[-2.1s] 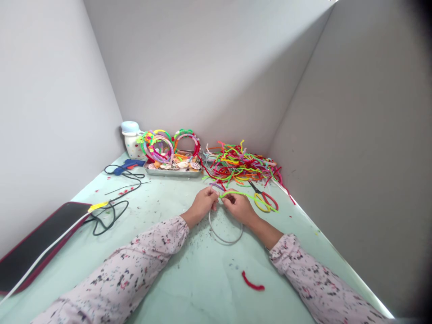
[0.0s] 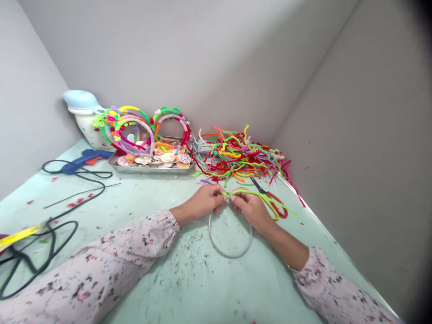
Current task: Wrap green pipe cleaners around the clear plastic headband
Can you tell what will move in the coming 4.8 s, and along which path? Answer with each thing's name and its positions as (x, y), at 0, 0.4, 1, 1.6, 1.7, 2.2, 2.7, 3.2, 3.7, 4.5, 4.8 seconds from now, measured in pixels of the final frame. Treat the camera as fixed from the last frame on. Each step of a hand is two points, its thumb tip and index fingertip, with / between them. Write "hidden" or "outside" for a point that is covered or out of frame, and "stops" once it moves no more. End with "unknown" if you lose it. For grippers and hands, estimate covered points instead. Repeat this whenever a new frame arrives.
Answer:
clear plastic headband: (230, 257) (232, 262) (235, 264) (237, 262) (236, 261) (234, 258) (232, 257) (233, 259) (232, 256) stops

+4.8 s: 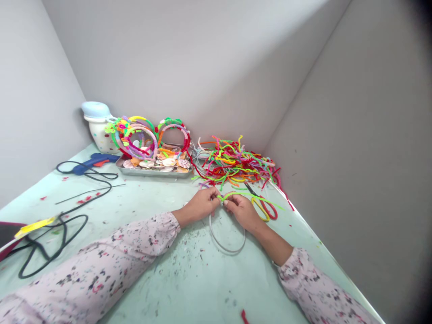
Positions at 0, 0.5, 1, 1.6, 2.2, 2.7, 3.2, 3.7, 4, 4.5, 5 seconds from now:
lime green pipe cleaner: (248, 193) (248, 193) (247, 196) (252, 196) (253, 199) (250, 196) (253, 200) (252, 203) (253, 200) (252, 204) (251, 199)

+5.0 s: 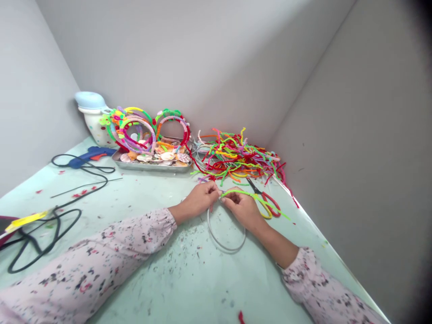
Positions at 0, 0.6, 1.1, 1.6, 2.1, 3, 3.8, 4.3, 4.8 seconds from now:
lime green pipe cleaner: (253, 196) (252, 198) (252, 200) (252, 203) (251, 203) (252, 205) (248, 222) (238, 226) (240, 232)

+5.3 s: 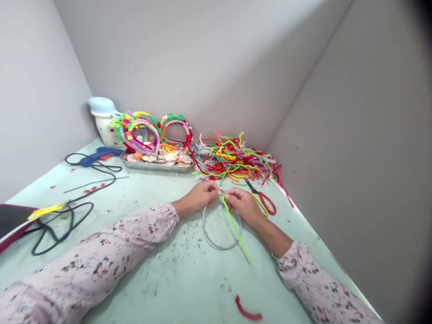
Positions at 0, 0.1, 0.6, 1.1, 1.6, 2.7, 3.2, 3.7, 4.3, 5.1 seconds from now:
lime green pipe cleaner: (235, 226) (234, 226) (233, 232) (232, 233) (227, 237) (232, 231) (232, 232) (232, 231) (233, 231) (235, 229)

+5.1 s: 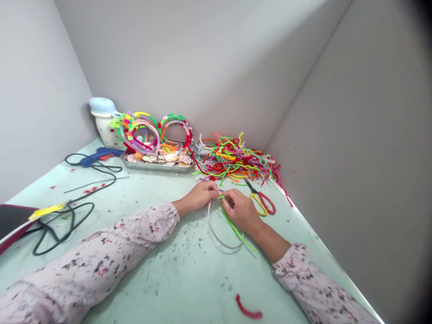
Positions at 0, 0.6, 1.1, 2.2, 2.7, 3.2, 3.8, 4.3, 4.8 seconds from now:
clear plastic headband: (227, 248) (225, 251) (227, 239) (216, 250) (209, 252) (212, 251) (219, 249) stops
lime green pipe cleaner: (235, 229) (234, 228) (239, 220) (230, 223) (227, 222) (230, 222) (236, 219) (237, 217) (240, 213)
right hand: (225, 201)/(223, 198) (226, 200)/(225, 204) (231, 190)/(225, 191) (223, 199)/(221, 198) (224, 199)/(220, 198) (223, 199)/(222, 196) (223, 197)/(224, 192) (226, 194)/(226, 192) (229, 193)/(228, 189)

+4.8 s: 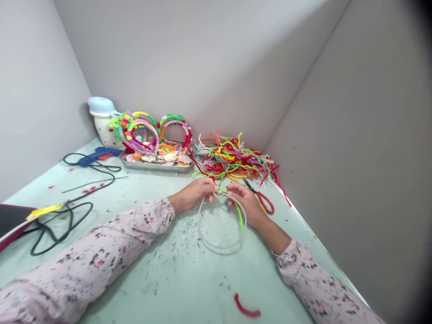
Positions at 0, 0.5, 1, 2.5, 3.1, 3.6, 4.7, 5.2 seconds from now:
clear plastic headband: (221, 248) (220, 245) (221, 229) (216, 216) (215, 217) (213, 215) (219, 217) (219, 218)
lime green pipe cleaner: (240, 212) (244, 205) (225, 173) (226, 175) (225, 178) (229, 178) (225, 173) (225, 174)
left hand: (221, 189)/(215, 191) (218, 188)/(214, 189) (214, 180)/(210, 183) (209, 174)/(213, 179) (212, 176)/(215, 181) stops
right hand: (228, 192)/(227, 189) (239, 184)/(233, 185) (224, 188)/(220, 186) (226, 192)/(227, 190) (225, 192)/(226, 195) (227, 192)/(229, 191) (232, 184)/(224, 179) (231, 184)/(224, 180)

